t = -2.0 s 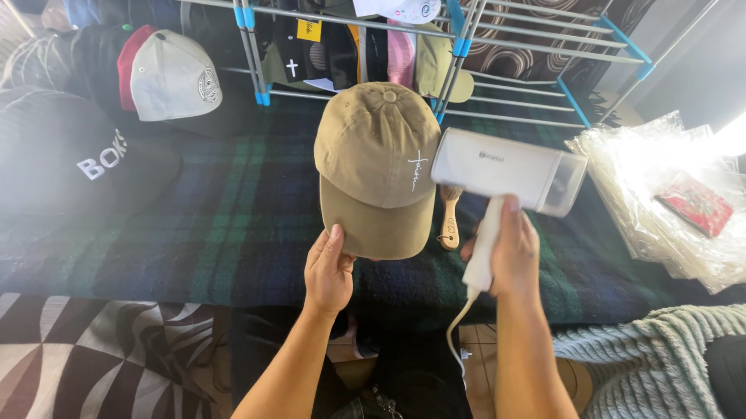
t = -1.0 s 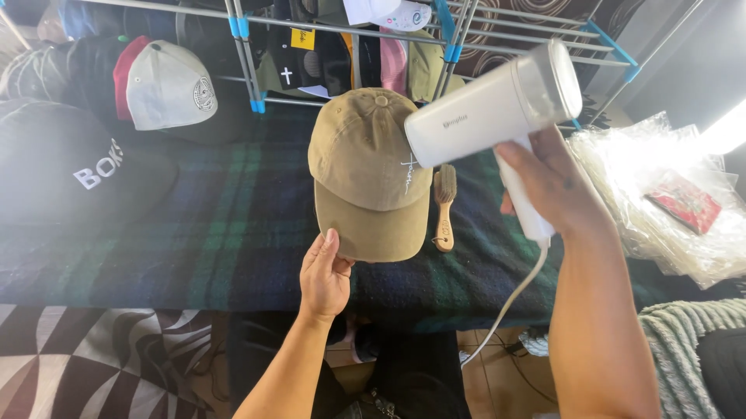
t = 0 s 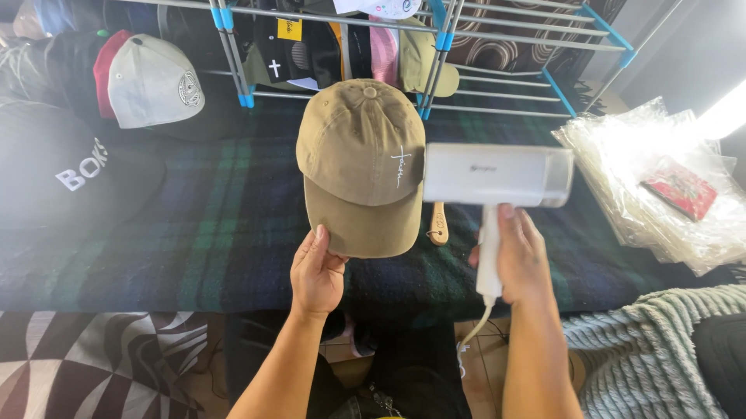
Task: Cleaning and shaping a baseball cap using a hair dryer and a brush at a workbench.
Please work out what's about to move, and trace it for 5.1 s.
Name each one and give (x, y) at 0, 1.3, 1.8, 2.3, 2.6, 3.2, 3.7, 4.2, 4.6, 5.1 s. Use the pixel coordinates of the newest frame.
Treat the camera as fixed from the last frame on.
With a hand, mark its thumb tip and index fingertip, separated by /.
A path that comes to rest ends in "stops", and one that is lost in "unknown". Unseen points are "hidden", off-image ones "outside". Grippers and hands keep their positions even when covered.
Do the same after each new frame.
white handheld dryer/steamer: (495, 184) (472, 93) (460, 50) (466, 131) (504, 113) (456, 210) (481, 192) (501, 131) (509, 216) (381, 205)
left hand: (318, 227)/(339, 217) (302, 223)/(313, 231) (290, 103)/(310, 110) (289, 129)/(313, 140) (292, 101)/(318, 108) (300, 131)/(313, 126) (274, 125)/(284, 114) (310, 224)/(331, 216) (300, 234)/(334, 206) (275, 243)/(339, 193)
right hand: (506, 199)/(481, 219) (479, 133)/(484, 122) (471, 50)/(481, 77) (477, 136)/(469, 159) (515, 134)/(501, 148) (457, 247)/(470, 247) (472, 235)/(486, 241) (496, 160)/(507, 167) (522, 255)/(526, 257) (407, 251)/(430, 230)

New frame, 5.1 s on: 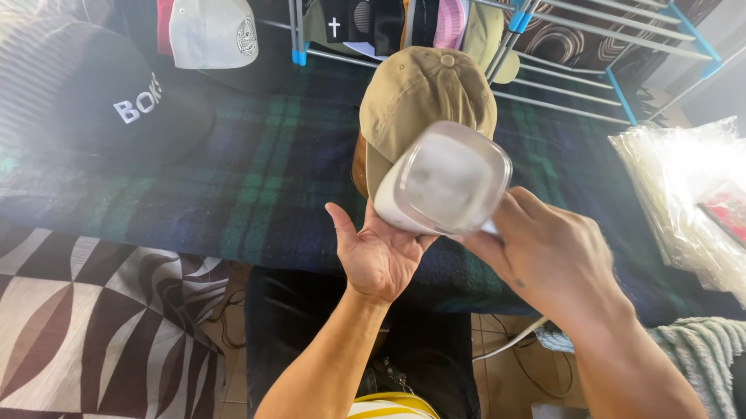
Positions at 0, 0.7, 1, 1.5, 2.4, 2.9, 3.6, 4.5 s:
white handheld dryer/steamer: (443, 184) (418, 98) (569, 185) (541, 203) (402, 144) (380, 79) (502, 91) (512, 169)
left hand: (326, 207)/(395, 166) (327, 205)/(384, 161) (357, 201)/(402, 167) (335, 201)/(395, 160) (333, 207)/(412, 157) (334, 207)/(408, 171) (383, 42)/(405, 77) (385, 38)/(400, 60)
right hand: (463, 234)/(489, 217) (435, 164)/(453, 130) (593, 226)/(590, 217) (550, 241)/(549, 254) (421, 198)/(436, 168) (394, 144)/(407, 98) (509, 154)/(546, 161) (510, 218)/(536, 200)

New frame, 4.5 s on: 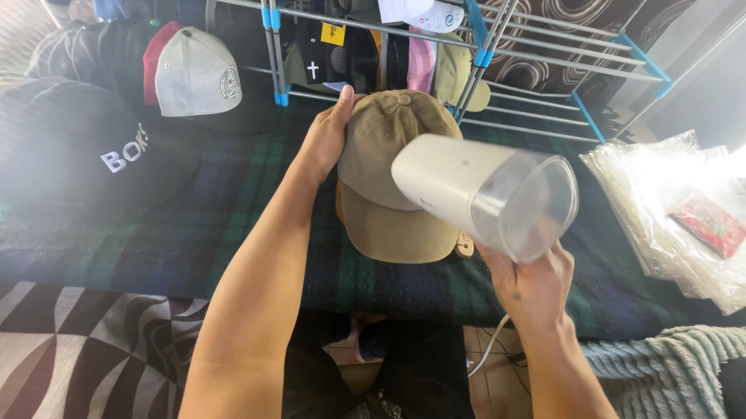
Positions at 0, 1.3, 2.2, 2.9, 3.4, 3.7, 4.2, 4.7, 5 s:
white handheld dryer/steamer: (484, 196) (534, 160) (521, 141) (498, 80) (598, 139) (402, 196) (203, 107) (258, 97) (298, 104)
left hand: (354, 84)/(372, 101) (337, 229)/(344, 214) (335, 226)/(313, 202) (334, 120)/(362, 131) (349, 196)/(352, 199) (476, 280)/(446, 212) (276, 169)/(279, 183) (304, 125)/(297, 121) (328, 133)/(329, 142)
right hand: (486, 243)/(509, 223) (545, 180)/(529, 188) (535, 148)/(520, 167) (517, 83)/(509, 109) (587, 170)/(573, 174) (446, 261)/(473, 228) (485, 72)/(465, 62) (480, 102)/(439, 101) (466, 96)/(420, 108)

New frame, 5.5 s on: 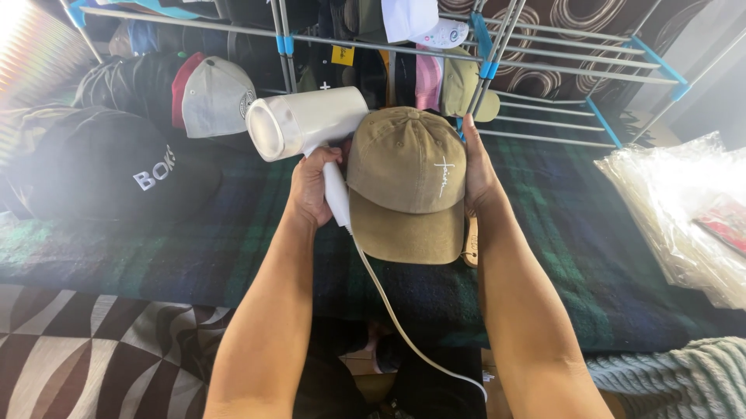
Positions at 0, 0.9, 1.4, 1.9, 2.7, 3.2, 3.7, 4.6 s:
white handheld dryer/steamer: (309, 128) (453, 68) (519, 127) (465, 113) (395, 191) (369, 87) (348, 112) (276, 173)
left hand: (342, 149)/(343, 155) (403, 108)/(390, 120) (457, 176)/(434, 152) (425, 174)/(367, 147) (365, 222)/(352, 183) (363, 118)/(352, 127) (339, 149)/(320, 166) (313, 194)/(307, 207)
right hand: (474, 112)/(422, 128) (483, 106)/(435, 115) (469, 117)/(440, 117) (487, 112)/(448, 115) (480, 114)/(444, 116) stops

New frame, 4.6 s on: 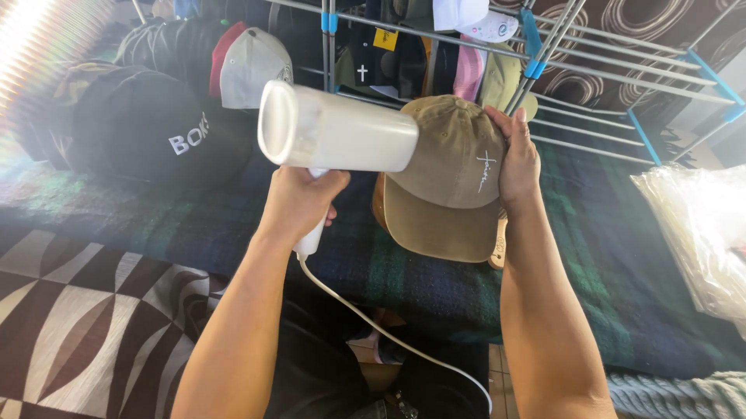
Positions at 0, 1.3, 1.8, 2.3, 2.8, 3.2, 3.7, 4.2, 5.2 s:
white handheld dryer/steamer: (336, 137) (309, 126) (575, 231) (621, 209) (602, 214) (610, 216) stops
wooden brush: (499, 241) (499, 241) (499, 241) (499, 241) (499, 241) (511, 212) (514, 103) (468, 131) (545, 222)
left hand: (347, 172)/(338, 185) (315, 157)/(308, 169) (575, 299)/(568, 320) (548, 352)/(548, 322) (455, 326)/(459, 314) (415, 270)/(419, 280) (377, 210)/(405, 197) (369, 214)/(405, 193) (384, 221)/(414, 205)
right hand: (525, 114)/(484, 111) (529, 119)/(510, 111) (525, 337)/(541, 280) (592, 238)/(598, 245) (590, 222)/(628, 232) (503, 237)/(518, 219) (538, 155)/(534, 111) (507, 177)/(501, 174) (547, 273)/(551, 249)

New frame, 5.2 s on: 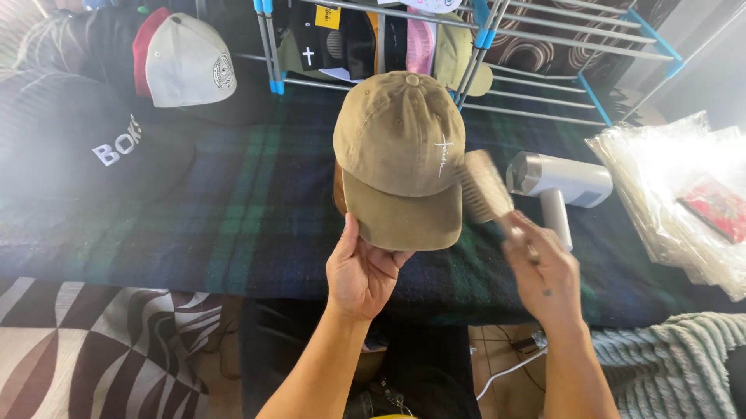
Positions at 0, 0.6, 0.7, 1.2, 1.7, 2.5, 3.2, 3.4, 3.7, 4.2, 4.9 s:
wooden brush: (494, 198) (490, 144) (506, 140) (485, 126) (474, 87) (510, 136) (322, 104) (412, 72) (321, 94) (295, 166) (338, 66)
left hand: (342, 213)/(371, 192) (345, 217)/(360, 194) (345, 217)/(360, 194) (345, 217)/(361, 200) (344, 219)/(358, 204) (346, 217)/(363, 204) (330, 136)/(344, 165) (398, 115)/(376, 91) (308, 127)/(303, 125) (298, 183)/(290, 170) (333, 92)/(337, 80)
right hand: (510, 244)/(511, 220) (481, 199)/(488, 176) (497, 197)/(506, 174) (483, 166)/(483, 149) (487, 126)/(487, 106) (503, 188)/(512, 165) (461, 159)/(452, 139) (450, 103)/(446, 85) (451, 108)/(441, 93) stops

